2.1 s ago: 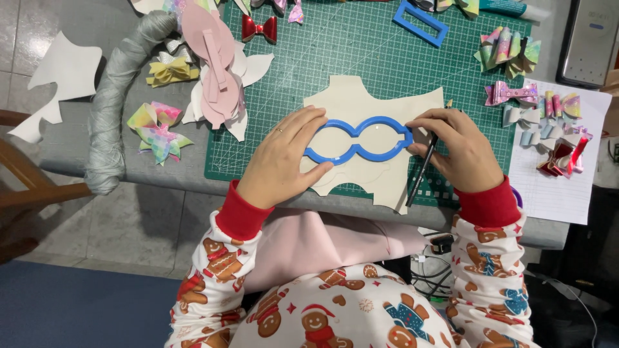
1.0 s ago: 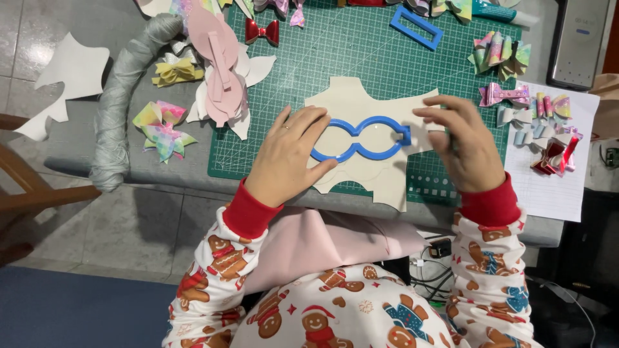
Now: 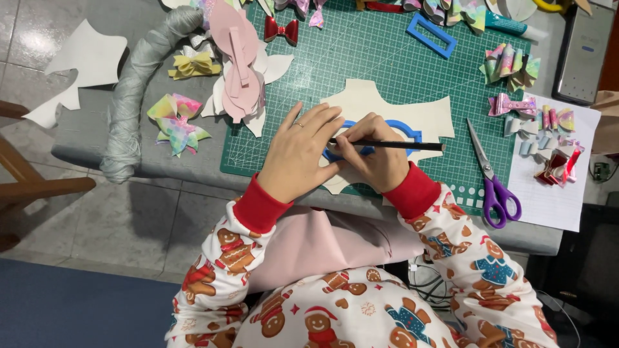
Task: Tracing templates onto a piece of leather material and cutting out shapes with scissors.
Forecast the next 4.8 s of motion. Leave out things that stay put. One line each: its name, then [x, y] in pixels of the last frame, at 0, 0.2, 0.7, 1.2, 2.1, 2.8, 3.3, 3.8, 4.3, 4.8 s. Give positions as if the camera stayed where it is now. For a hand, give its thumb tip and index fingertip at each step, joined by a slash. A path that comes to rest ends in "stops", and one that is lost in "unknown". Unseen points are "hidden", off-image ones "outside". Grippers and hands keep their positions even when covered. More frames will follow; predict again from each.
black pencil: [386, 144] [385, 146] [389, 136] [407, 99] [405, 116] [394, 132] [418, 156] [440, 129] [467, 134] [473, 140]
right hand: [338, 137]/[351, 138] [334, 140]/[348, 139] [339, 138]/[352, 138] [368, 132]/[379, 125] [355, 126]/[372, 123] [347, 129]/[360, 128] [371, 138]/[385, 144] [388, 126]/[406, 130] [415, 122]/[432, 129] [427, 126]/[441, 134]

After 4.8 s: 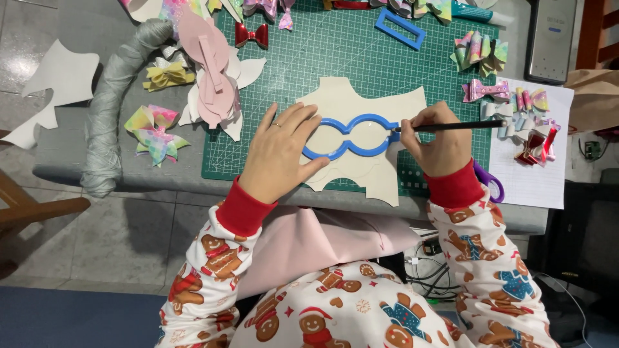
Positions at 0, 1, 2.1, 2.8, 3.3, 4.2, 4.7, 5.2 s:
blue bow-shaped template: [346, 137] [345, 137] [346, 138] [342, 127] [329, 55] [322, 51] stops
blue rectangular template: [400, 28] [400, 28] [400, 28] [396, 30] [421, 33] [383, 177] [373, 175] [372, 174]
black pencil: [449, 127] [417, 133] [445, 85] [403, 65] [429, 68] [415, 210] [405, 204] [402, 203]
cream leather piece: [356, 139] [356, 139] [356, 139] [356, 139] [356, 139] [340, 125] stops
left hand: [332, 161]/[319, 118] [331, 161]/[318, 118] [330, 161]/[318, 119] [327, 145]/[313, 107] [311, 73]/[295, 34] [344, 175]/[350, 141] [367, 186]/[370, 147] [367, 184]/[369, 151]
right hand: [403, 117]/[418, 123] [365, 133]/[381, 132] [400, 117]/[413, 110] [410, 42]/[422, 20] [429, 47]/[445, 25] [392, 190]/[409, 175] [383, 189]/[396, 174] [381, 190]/[395, 172]

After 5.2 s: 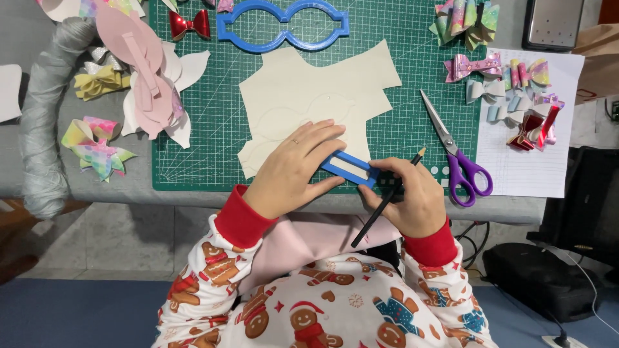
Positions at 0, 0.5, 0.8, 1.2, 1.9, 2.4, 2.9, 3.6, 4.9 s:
blue rectangular template: [350, 168] [351, 171] [353, 171] [353, 170] [354, 170] [354, 171] [348, 172] [351, 174] [405, 151]
black pencil: [388, 197] [389, 200] [391, 201] [390, 199] [451, 216] [436, 211] [396, 202] [418, 189] [441, 188]
left hand: [346, 179]/[347, 142] [346, 184]/[348, 144] [347, 177]/[350, 147] [347, 175]/[350, 148] [353, 176]/[350, 155] [352, 177]/[348, 155] [350, 181]/[348, 157] [350, 179]/[347, 158] [327, 183]/[321, 122]
right hand: [366, 183]/[379, 163] [365, 183]/[379, 165] [368, 182]/[384, 164] [366, 181]/[383, 163] [443, 208]/[410, 175] [386, 182]/[405, 191] [355, 172]/[368, 183] [370, 176]/[382, 178] [411, 165]/[436, 146]

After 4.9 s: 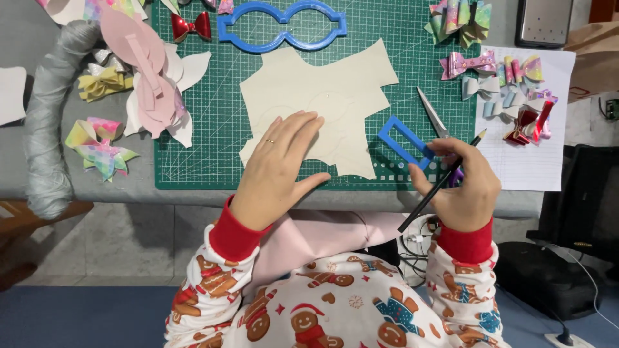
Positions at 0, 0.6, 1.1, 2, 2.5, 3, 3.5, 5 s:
blue rectangular template: [405, 143] [356, 157] [357, 156] [394, 142] [381, 148] [352, 146] [353, 144] [354, 137]
black pencil: [442, 181] [393, 185] [394, 184] [423, 182] [404, 192] [375, 188] [391, 190] [392, 193]
left hand: [329, 177]/[323, 117] [350, 167]/[350, 123] [350, 166]/[353, 131] [348, 166]/[345, 117] [351, 168]/[345, 118] [359, 183]/[344, 120] [354, 173]/[341, 114] [364, 162]/[343, 108]
right hand: [412, 159]/[436, 139] [368, 167]/[382, 151] [368, 168]/[384, 149] [396, 158]/[424, 148] [381, 164]/[406, 153] [345, 173]/[366, 155] [364, 173]/[374, 160] [368, 175]/[375, 165]

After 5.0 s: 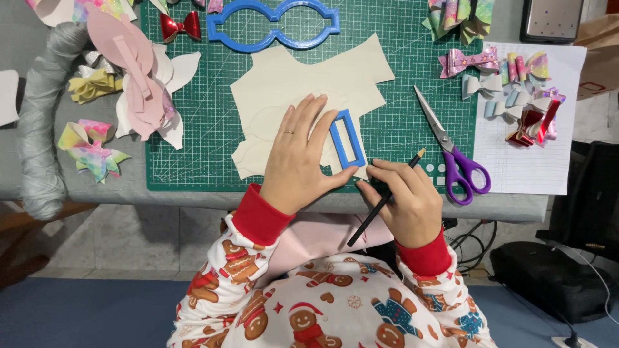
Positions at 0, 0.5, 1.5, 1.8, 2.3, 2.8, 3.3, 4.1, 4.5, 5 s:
black pencil: [386, 197] [385, 197] [386, 198] [386, 199] [443, 188] [401, 144] [392, 141] [388, 168] [379, 130] [384, 159]
left hand: [358, 166]/[336, 110] [359, 166]/[337, 110] [354, 171]/[338, 114] [354, 171]/[338, 115] [351, 169]/[337, 116] [349, 173]/[336, 118] stops
right hand: [362, 179]/[369, 168] [362, 180]/[368, 170] [362, 180]/[368, 170] [361, 180]/[367, 170] [402, 152]/[405, 151] [359, 126]/[371, 130] [350, 131]/[363, 131] [358, 164]/[361, 164] [345, 125]/[348, 125] outside

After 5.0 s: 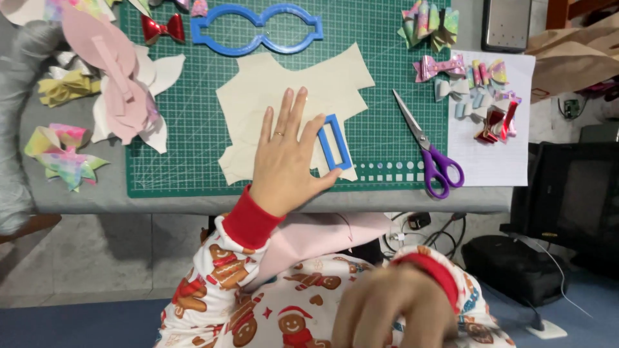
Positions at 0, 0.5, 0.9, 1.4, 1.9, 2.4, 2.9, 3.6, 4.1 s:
black pencil: [378, 154] [383, 182] [388, 203] [380, 201] [381, 201] stops
left hand: [338, 170]/[323, 115] [337, 169]/[323, 114] [338, 170]/[325, 115] [346, 167]/[334, 111] stops
right hand: outside outside [365, 196]/[360, 177] [362, 192]/[354, 176] stops

